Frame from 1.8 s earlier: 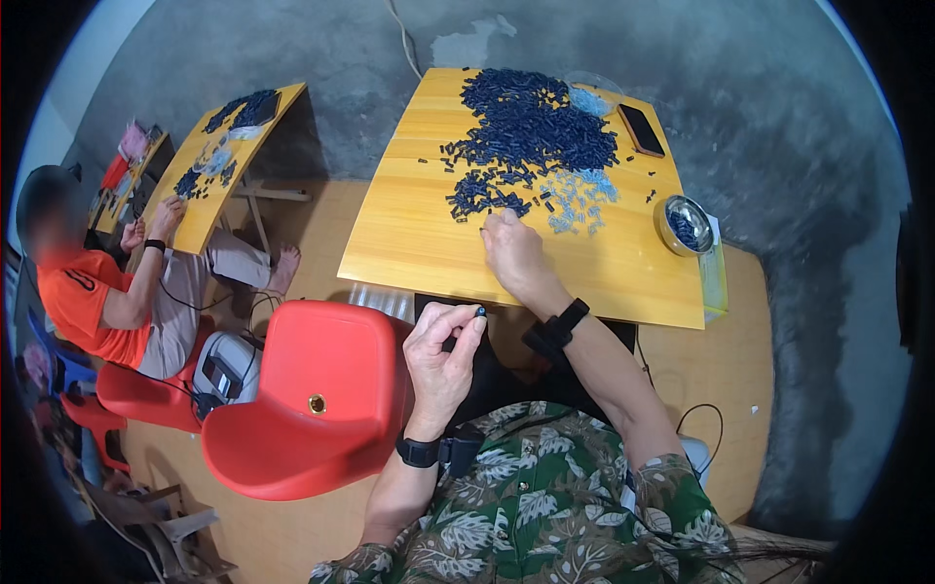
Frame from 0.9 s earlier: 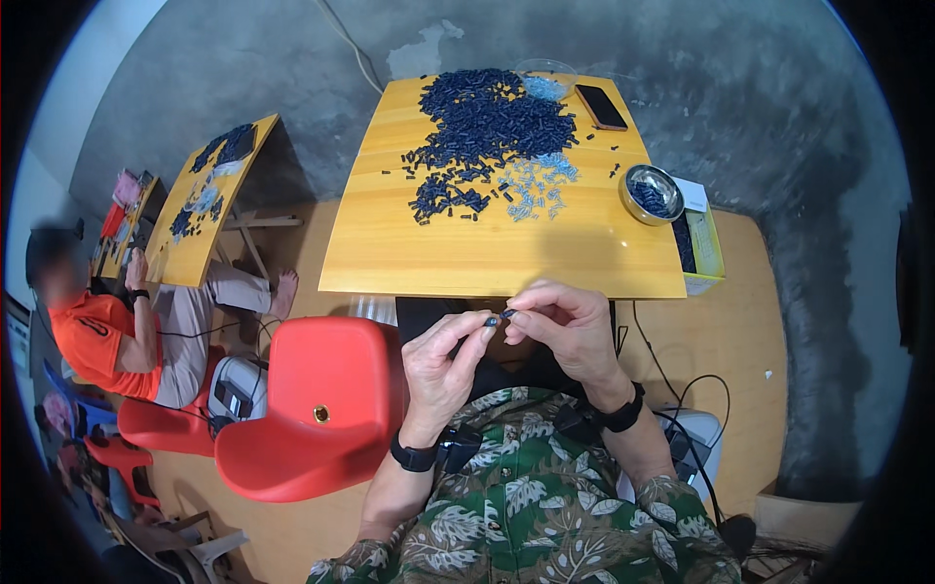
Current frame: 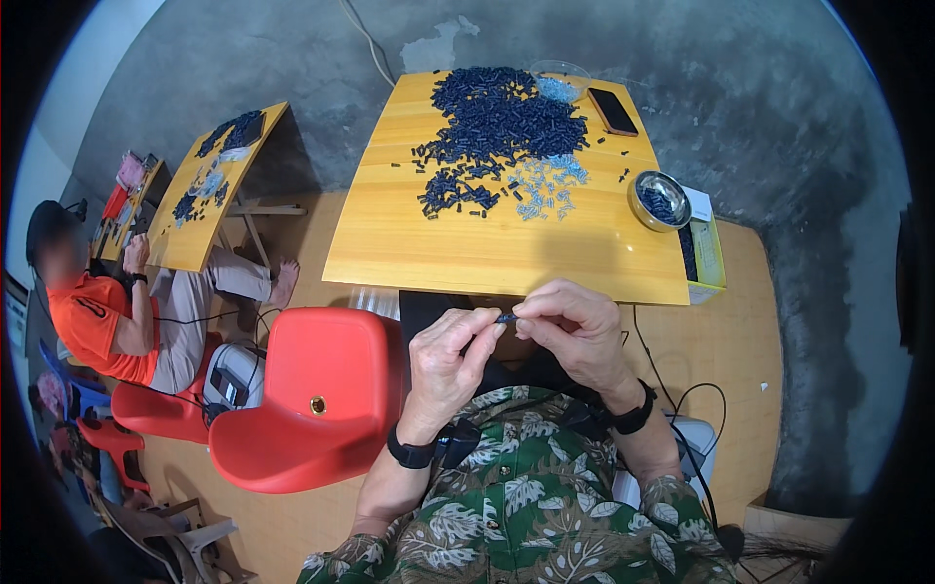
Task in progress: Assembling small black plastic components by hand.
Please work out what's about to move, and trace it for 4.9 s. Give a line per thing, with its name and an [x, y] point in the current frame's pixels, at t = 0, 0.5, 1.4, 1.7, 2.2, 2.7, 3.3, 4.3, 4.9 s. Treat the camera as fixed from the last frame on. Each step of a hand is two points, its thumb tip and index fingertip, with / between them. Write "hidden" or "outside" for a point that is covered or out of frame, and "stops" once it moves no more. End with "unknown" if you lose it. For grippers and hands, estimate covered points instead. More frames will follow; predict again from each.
left hand: [498, 327]/[495, 313] [496, 329]/[497, 314] [506, 333]/[505, 317] [492, 328]/[493, 316] [488, 324]/[492, 312] [496, 328]/[498, 316] [499, 332]/[498, 317] [471, 306]/[459, 282] [456, 312]/[449, 295]
right hand: [523, 325]/[520, 311] [526, 330]/[524, 321] [522, 320]/[501, 318] [518, 318]/[504, 312] [517, 319]/[507, 312] [520, 322]/[503, 305] [507, 318]/[492, 318] [643, 192]/[643, 186] [514, 198]/[512, 193]

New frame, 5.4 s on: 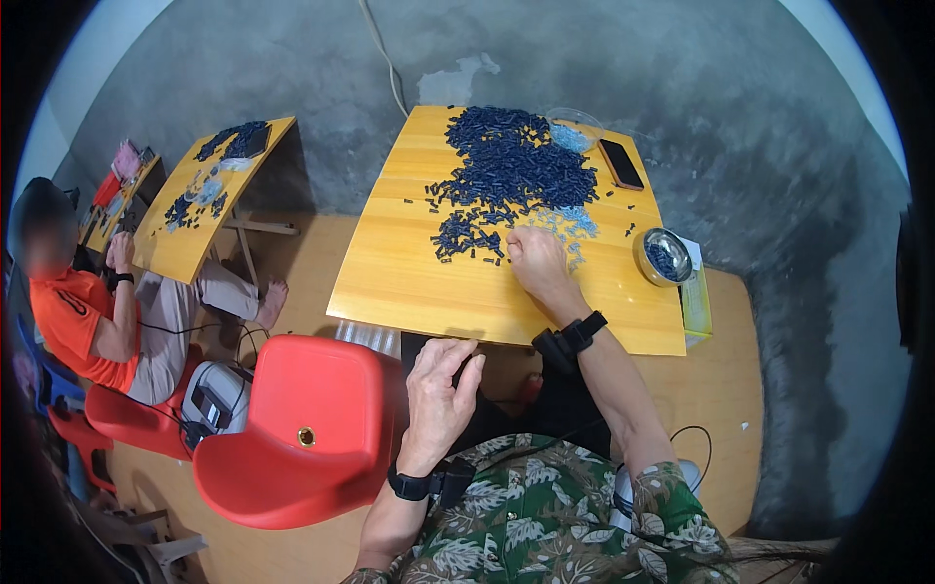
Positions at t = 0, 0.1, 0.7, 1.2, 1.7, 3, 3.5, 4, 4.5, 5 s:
small black plastic shell: hidden hidden [515, 317] [505, 352] hidden [492, 358] stops
tiny light blue plastic insert: hidden hidden hidden hidden hidden hidden hidden [577, 266] [576, 284] [556, 303]
left hand: [477, 360]/[473, 342] [481, 359]/[477, 342] [494, 357]/[487, 334] [499, 363]/[497, 347] [495, 364]/[494, 349] [492, 365]/[487, 357] [490, 365]/[484, 357] [489, 365]/[485, 357] [494, 364]/[488, 356] [495, 364]/[492, 355]
right hand: [511, 247]/[510, 240] [512, 248]/[509, 240] [528, 309]/[522, 295] [524, 346]/[516, 334] [508, 358]/[513, 344] [575, 270]/[578, 272] [578, 264]/[577, 257] [581, 273]/[581, 268] [582, 283]/[580, 281] [563, 288]/[564, 294]

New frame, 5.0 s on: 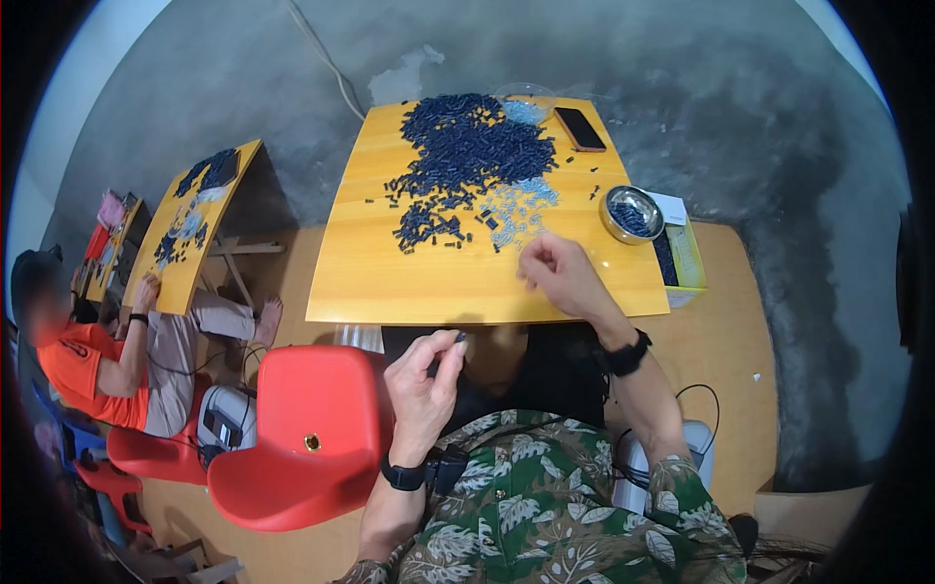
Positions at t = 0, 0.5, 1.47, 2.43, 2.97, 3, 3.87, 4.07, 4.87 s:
small black plastic shell: [460, 337] [474, 344] [476, 347] [445, 344] [440, 341] [440, 342] [457, 339] [464, 340] [478, 343]
tiny light blue plastic insert: [519, 276] [487, 344] [481, 347] [447, 343] [443, 340] [442, 341] [460, 338] [467, 340] hidden
left hand: [459, 344]/[454, 336] [470, 350]/[468, 339] [472, 352]/[471, 344] [445, 350]/[438, 344] [440, 349]/[433, 343] [439, 349]/[432, 343] [455, 346]/[449, 338] [463, 348]/[457, 337] [472, 350]/[470, 341]
right hand: [523, 260]/[526, 266] [496, 342]/[498, 346] [486, 332]/[484, 347] [522, 239]/[513, 236] [479, 248]/[479, 242] [476, 248]/[477, 242] [487, 334]/[483, 324] [495, 336]/[486, 323] [499, 346]/[494, 337]

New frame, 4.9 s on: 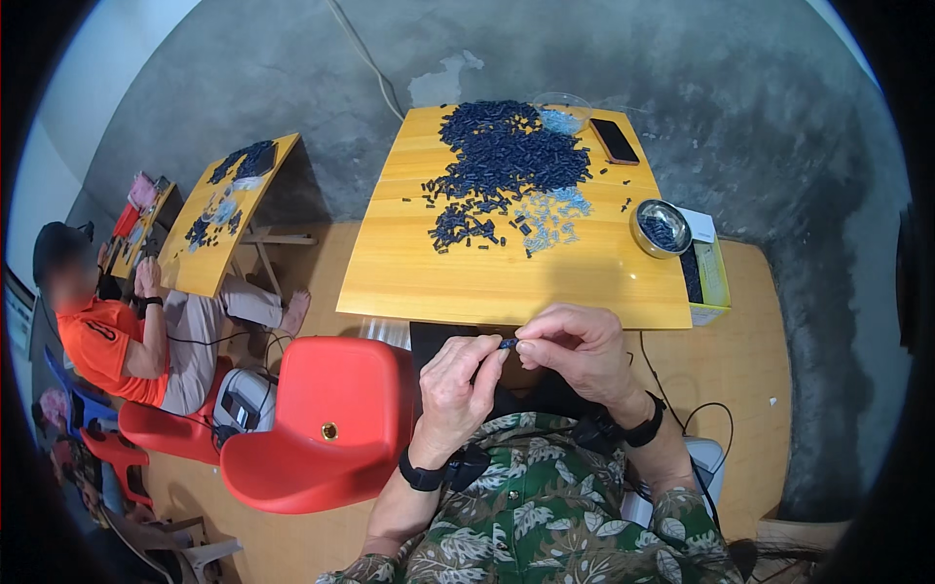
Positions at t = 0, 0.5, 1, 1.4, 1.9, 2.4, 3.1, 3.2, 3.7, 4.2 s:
left hand: [499, 349]/[498, 340] [503, 353]/[502, 344] [511, 356]/[508, 349] [512, 356]/[509, 349] [512, 352]/[510, 348] [511, 351]/[511, 347] [517, 359]/[517, 353] [515, 360]/[513, 355] [505, 360]/[510, 343] [505, 355]/[505, 346]
right hand: [525, 348]/[522, 339] [525, 350]/[522, 344] [534, 345]/[529, 343] [535, 348]/[528, 346] [533, 338]/[526, 339] [534, 337]/[518, 345] [521, 342]/[511, 358] [519, 346]/[508, 362] [511, 343]/[503, 365] [523, 336]/[513, 344]

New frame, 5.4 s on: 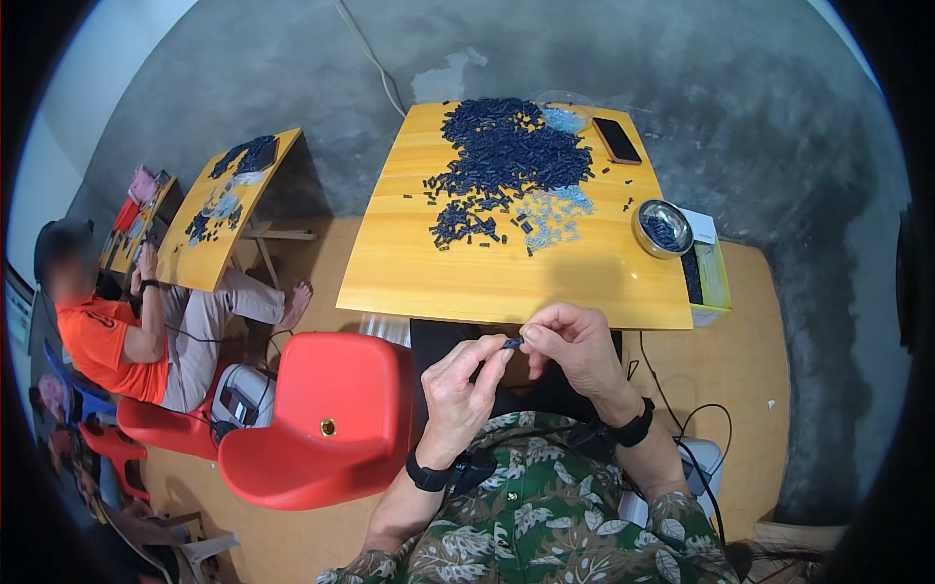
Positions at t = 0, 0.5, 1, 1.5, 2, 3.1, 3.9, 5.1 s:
right hand: [531, 330]/[522, 332] [529, 338]/[522, 338] [527, 335]/[510, 353] [527, 340]/[515, 362] [517, 339]/[512, 365] [525, 345]/[528, 347] [529, 332]/[524, 353] [529, 334]/[516, 360]

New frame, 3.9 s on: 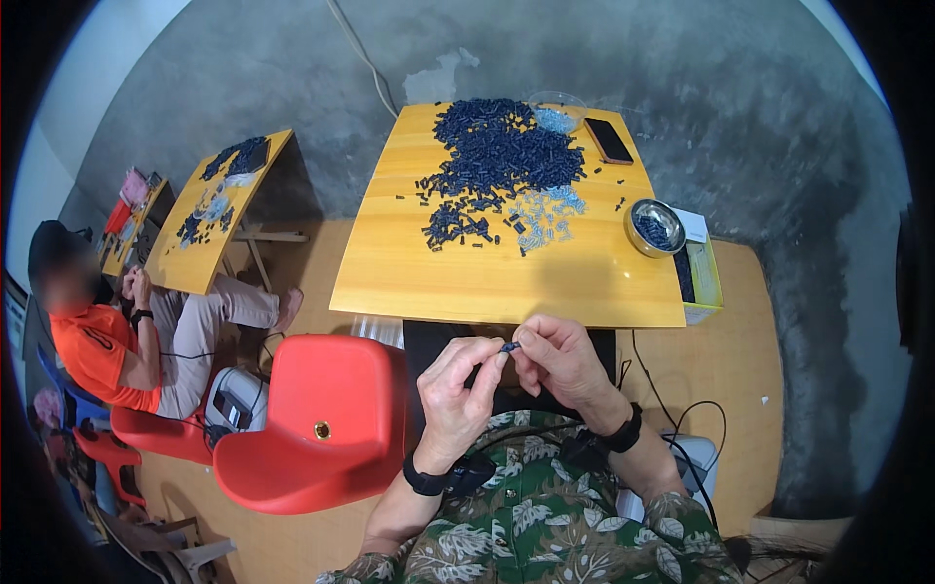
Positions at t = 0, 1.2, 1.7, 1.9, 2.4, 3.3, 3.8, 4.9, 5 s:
small black plastic shell: [505, 347] [511, 347] [512, 351] hidden hidden [517, 353] [512, 355] [529, 352] [509, 352]
left hand: [500, 353]/[499, 344] [504, 354]/[505, 337] [506, 358]/[505, 342] [513, 357]/[513, 342] [504, 351]/[505, 338] [511, 361]/[510, 347] [512, 361]/[509, 349] [519, 361]/[519, 349] [510, 361]/[510, 349]
right hand: [523, 332]/[518, 353] [523, 335]/[511, 360] [523, 335]/[515, 362] [528, 334]/[516, 363] [520, 331]/[510, 360] [525, 344]/[526, 351] [525, 346]/[524, 350] stops

